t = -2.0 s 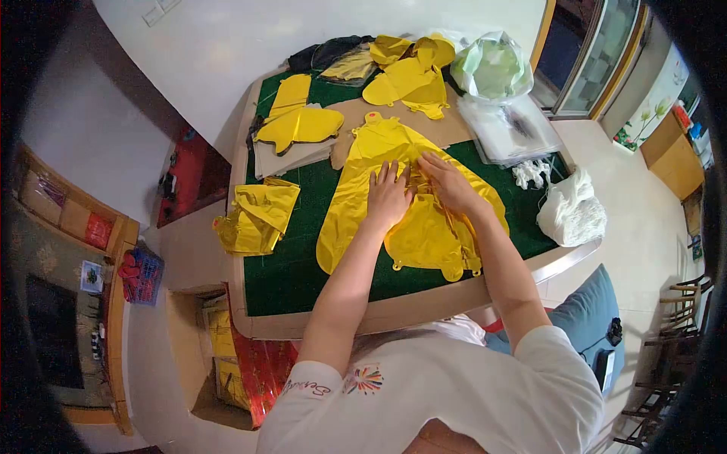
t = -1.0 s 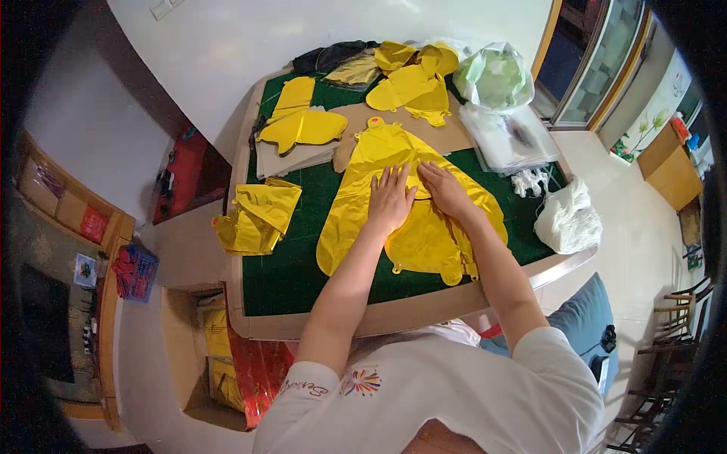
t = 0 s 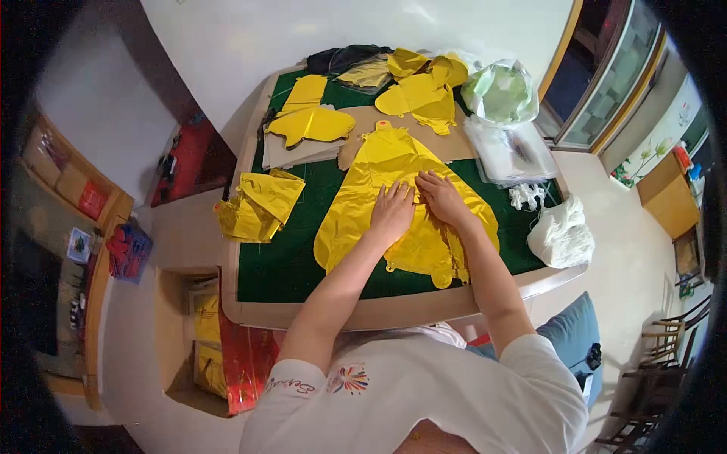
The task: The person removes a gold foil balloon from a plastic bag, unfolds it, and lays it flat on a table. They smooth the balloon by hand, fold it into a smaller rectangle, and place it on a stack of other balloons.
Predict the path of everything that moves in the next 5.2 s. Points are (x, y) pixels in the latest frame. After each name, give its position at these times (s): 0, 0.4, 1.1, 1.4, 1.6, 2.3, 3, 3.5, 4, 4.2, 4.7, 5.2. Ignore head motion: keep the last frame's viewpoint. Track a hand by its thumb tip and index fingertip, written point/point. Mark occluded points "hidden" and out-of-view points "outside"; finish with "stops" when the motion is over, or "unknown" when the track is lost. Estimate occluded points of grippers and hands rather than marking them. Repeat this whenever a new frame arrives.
large gold foil balloon: (403, 202) (401, 204) (395, 211) (394, 209) (392, 210) stops
right hand: (425, 192)/(419, 178) (464, 201)/(469, 197) (485, 226)/(481, 227) (453, 246)/(445, 231) (435, 251)/(428, 232) (416, 251)/(411, 231) (425, 243)/(423, 223) (454, 229)/(460, 220) (478, 225)/(470, 212) (457, 250)/(445, 231) (444, 257)/(441, 243) (431, 261)/(426, 243)

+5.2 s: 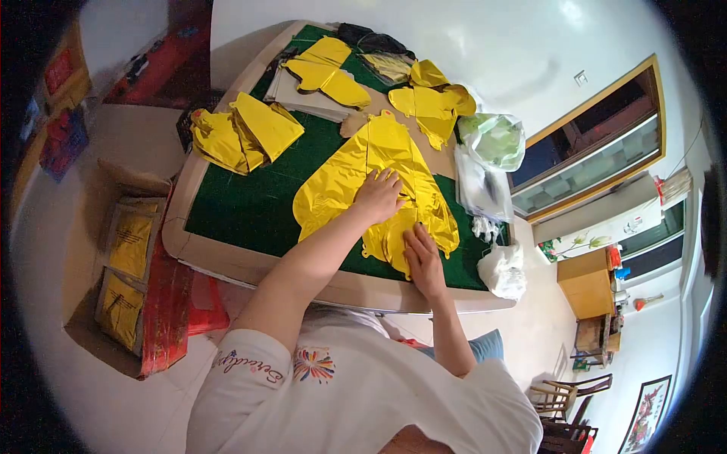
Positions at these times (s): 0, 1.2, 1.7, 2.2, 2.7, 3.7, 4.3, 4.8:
left hand: (402, 202)/(399, 181) (406, 200)/(399, 181) (405, 202)/(400, 181) (407, 202)/(399, 181) (406, 209)/(399, 180) (408, 217)/(402, 184) (397, 234)/(401, 197) (398, 236)/(406, 203)
right hand: (406, 253)/(406, 234) (398, 246)/(391, 228) (404, 242)/(398, 224) (406, 239)/(406, 220) (403, 239)/(405, 218) (406, 242)/(407, 222) (417, 237)/(414, 221) (413, 237)/(416, 217)

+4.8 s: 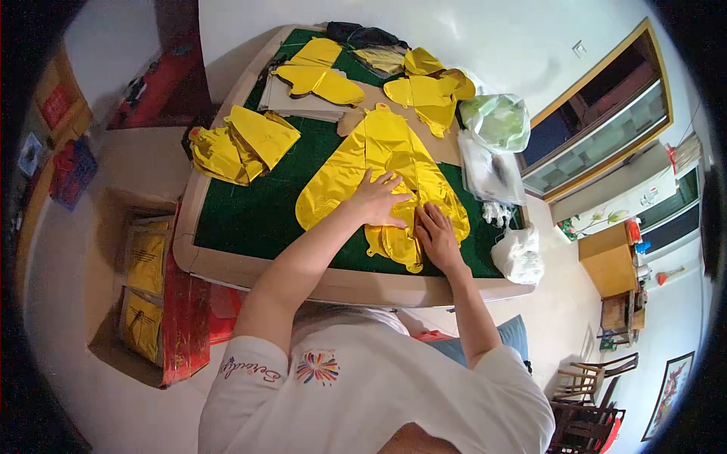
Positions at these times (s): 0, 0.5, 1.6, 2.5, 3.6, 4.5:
right hand: (419, 229)/(421, 209) (419, 233)/(424, 209) (426, 198)/(419, 180) (448, 191)/(454, 175) (422, 240)/(429, 244) (463, 219)/(476, 214)

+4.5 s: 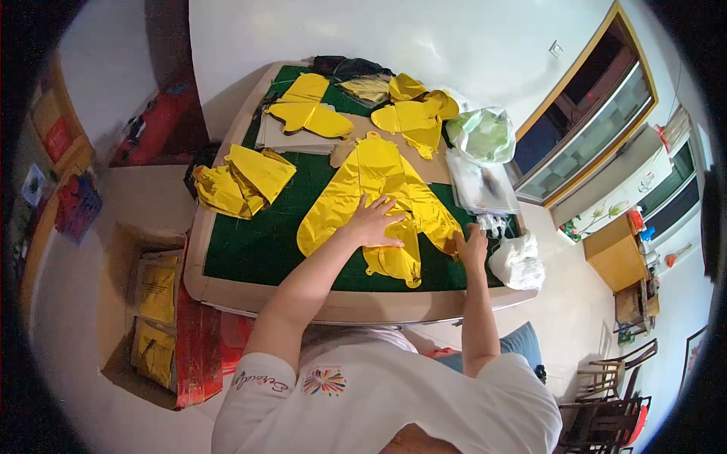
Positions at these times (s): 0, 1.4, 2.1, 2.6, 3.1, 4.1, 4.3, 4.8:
right hand: (457, 233)/(469, 227) (423, 185)/(423, 177) (425, 180)/(421, 169) (407, 194)/(401, 189) (406, 186)/(405, 170) (398, 179)/(402, 165) stops

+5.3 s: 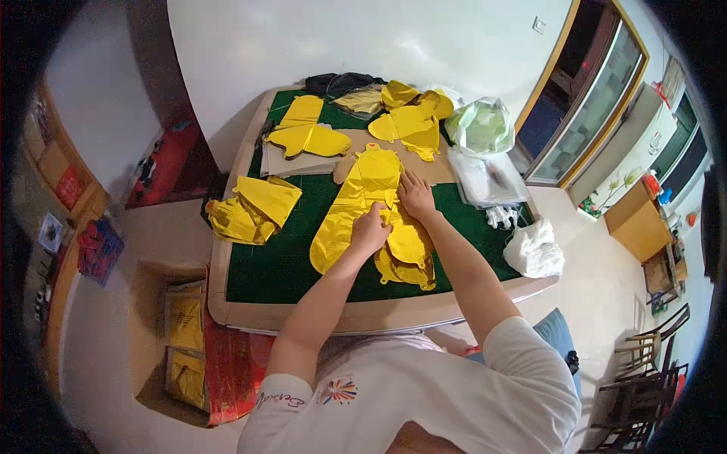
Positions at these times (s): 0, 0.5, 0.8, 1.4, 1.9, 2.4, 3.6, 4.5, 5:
left hand: (390, 226)/(383, 208) (385, 226)/(381, 206) (384, 226)/(380, 207) (409, 242)/(407, 225) (409, 245)/(411, 229) (406, 243)/(408, 227) (418, 241)/(421, 226) stops

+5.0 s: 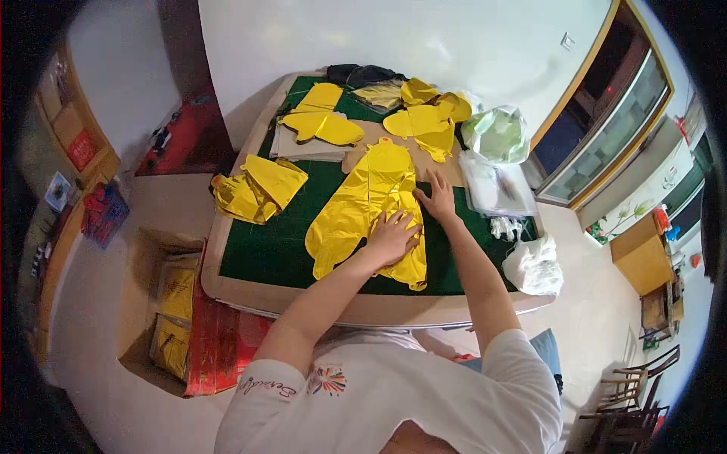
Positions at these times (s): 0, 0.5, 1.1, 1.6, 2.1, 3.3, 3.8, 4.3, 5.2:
right hand: (415, 191)/(429, 169) (413, 172)/(425, 158) (431, 191)/(414, 178) (441, 220)/(420, 207) (448, 245)/(425, 233) (431, 229)/(427, 209) (424, 188)/(425, 178) (445, 222)/(421, 209) (426, 173)/(417, 158)

